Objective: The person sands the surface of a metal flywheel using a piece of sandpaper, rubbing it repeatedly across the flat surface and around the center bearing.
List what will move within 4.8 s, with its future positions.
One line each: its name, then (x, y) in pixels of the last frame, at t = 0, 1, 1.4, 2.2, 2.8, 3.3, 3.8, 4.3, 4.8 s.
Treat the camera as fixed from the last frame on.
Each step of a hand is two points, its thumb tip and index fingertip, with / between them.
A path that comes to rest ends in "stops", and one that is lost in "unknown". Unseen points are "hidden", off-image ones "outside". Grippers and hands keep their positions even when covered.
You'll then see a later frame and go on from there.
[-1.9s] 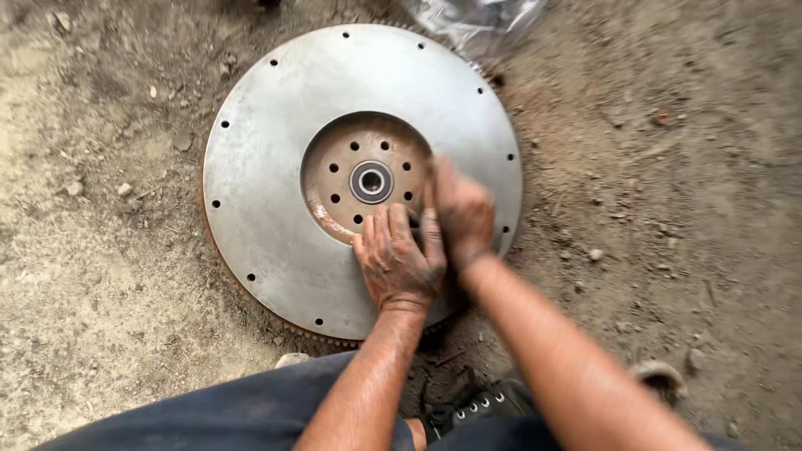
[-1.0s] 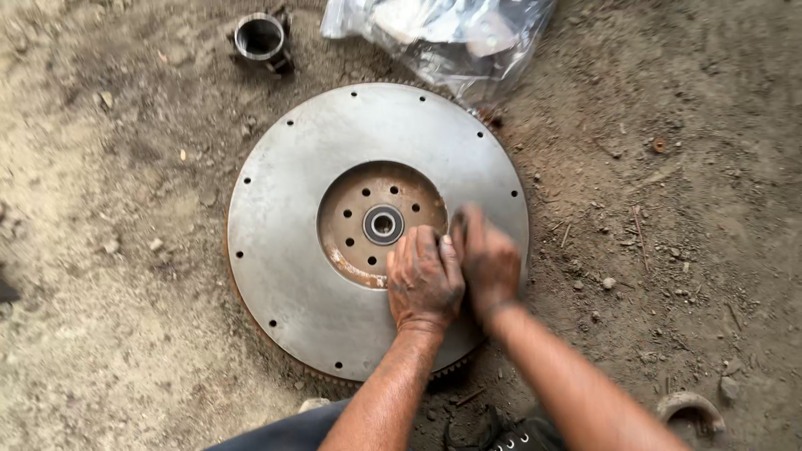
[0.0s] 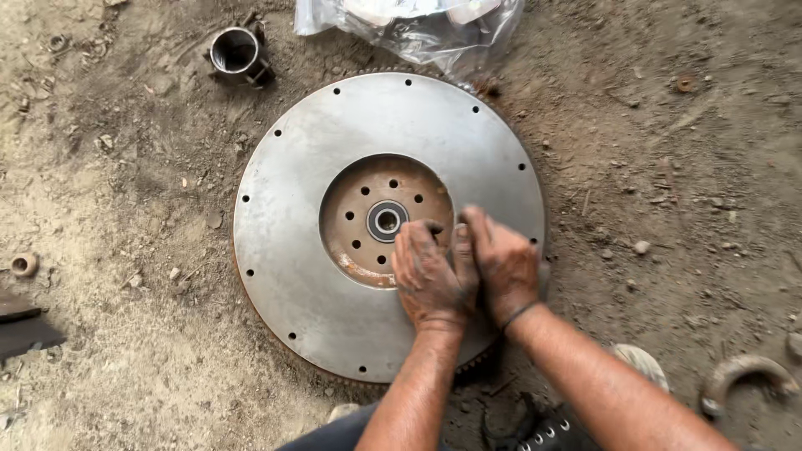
folded piece of sandpaper: (482, 251) (476, 211) (471, 156) (463, 148) (462, 148) (483, 262) (439, 137) (481, 204) (480, 189)
right hand: (478, 224)/(475, 200) (478, 185)/(483, 173) (485, 116)/(497, 110) (477, 95)/(483, 87) (467, 111)/(474, 99) (466, 240)/(463, 225) (443, 102)/(454, 76) (479, 182)/(483, 167) (477, 164)/(481, 155)

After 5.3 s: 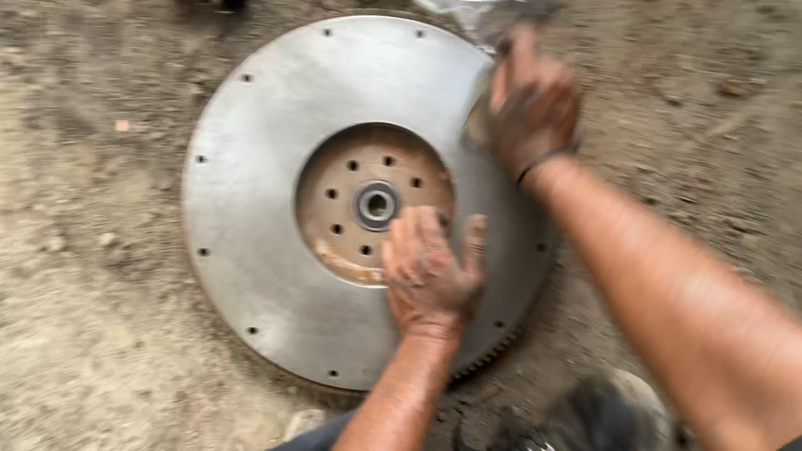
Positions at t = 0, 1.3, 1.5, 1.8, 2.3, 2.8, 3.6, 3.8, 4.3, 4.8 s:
folded piece of sandpaper: (486, 110) (508, 208) (499, 222) (489, 78) (496, 249) (497, 116) (502, 135) (503, 150) (500, 211) (493, 162)
left hand: (477, 213)/(431, 212) (482, 207)/(440, 197) (480, 222)/(440, 215) (491, 217)/(445, 230) (475, 220)/(440, 230) (490, 218)/(443, 229) (492, 220)/(452, 229) (496, 223)/(451, 233) (485, 222)/(456, 236) (498, 221)/(458, 234)
right hand: (506, 62)/(513, 45) (496, 197)/(506, 178) (491, 204)/(499, 191) (508, 14)/(520, 1) (489, 229)/(497, 217) (513, 57)/(526, 68) (518, 77)/(529, 66) (521, 100)/(529, 90) (502, 179)/(512, 169) (514, 113)/(523, 96)

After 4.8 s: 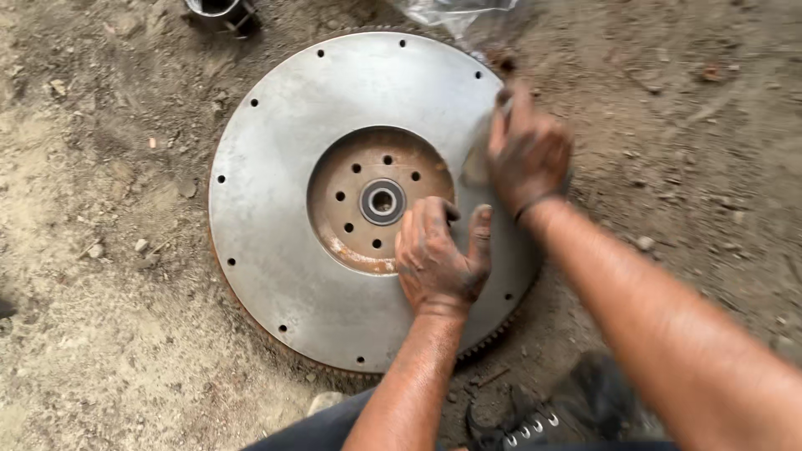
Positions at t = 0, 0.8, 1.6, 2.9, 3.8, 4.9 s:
folded piece of sandpaper: (484, 155) (485, 130) (509, 116) (489, 240) (472, 256) (420, 117)
left hand: (488, 203)/(454, 219) (491, 201)/(457, 222) (492, 196)/(463, 227) (436, 215)/(419, 232) (423, 213)/(411, 228) (439, 207)/(404, 220)
right hand: (499, 110)/(506, 94) (502, 76)/(512, 60) (523, 69)/(539, 50) (498, 209)/(514, 175) (478, 207)/(485, 197) (421, 66)/(432, 43)

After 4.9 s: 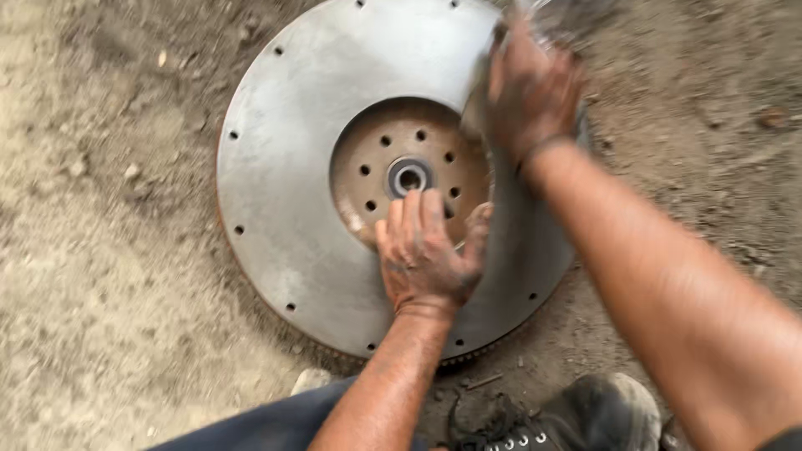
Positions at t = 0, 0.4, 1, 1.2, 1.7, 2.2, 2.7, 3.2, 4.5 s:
folded piece of sandpaper: (482, 103) (497, 252) (537, 107) (516, 207) (531, 168) (484, 289) (497, 92) (481, 187) (488, 198)
left hand: (486, 207)/(441, 212) (478, 212)/(440, 216) (479, 202)/(441, 212) (486, 208)/(442, 210) (471, 197)/(446, 218) (479, 203)/(445, 217) (484, 202)/(442, 213) (472, 203)/(426, 203) (470, 202)/(430, 208)
right hand: (500, 45)/(520, 22) (491, 221)/(494, 193) (571, 51)/(577, 40) (532, 177)/(548, 153) (556, 124)/(569, 107) (476, 261)/(490, 243) (517, 36)/(532, 19) (493, 152)/(498, 141) (477, 163)/(495, 173)

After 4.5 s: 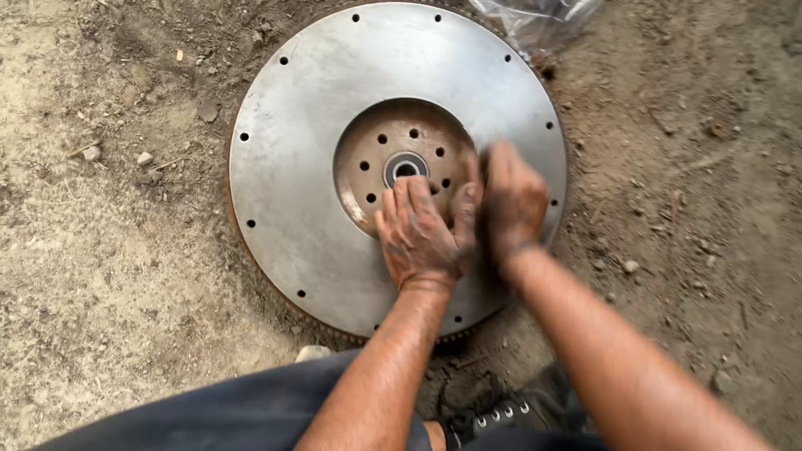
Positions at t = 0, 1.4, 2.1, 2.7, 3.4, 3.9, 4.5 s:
folded piece of sandpaper: (482, 188) (495, 157) (492, 146) (499, 173) (497, 171) (491, 180) (491, 165)
left hand: (468, 186)/(431, 195) (463, 181)/(428, 187) (460, 181)/(431, 196) stops
right hand: (473, 156)/(488, 165) (473, 145)/(492, 151) (477, 141)/(495, 142) (484, 164)/(504, 169) (480, 161)/(497, 166) (473, 190)/(493, 185) (475, 170)/(493, 169)

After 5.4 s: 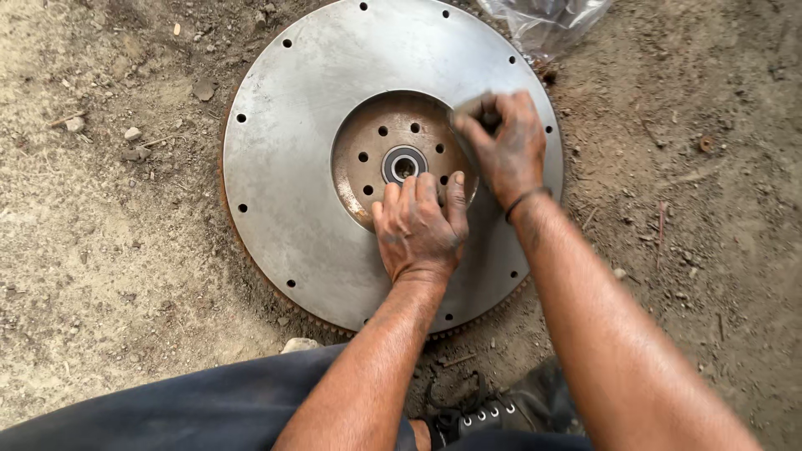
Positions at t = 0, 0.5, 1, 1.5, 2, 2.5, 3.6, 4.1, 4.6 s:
folded piece of sandpaper: (476, 115) (482, 112) (498, 185) (501, 213) (498, 124) (503, 111) (492, 226) (527, 121) (478, 240)
right hand: (457, 122)/(475, 118) (460, 113)/(478, 112) (479, 177)/(496, 184) (484, 202)/(497, 201) (481, 120)/(497, 120) (487, 112)/(499, 110) (475, 215)/(491, 217) (515, 106)/(527, 123) (464, 228)/(481, 230)

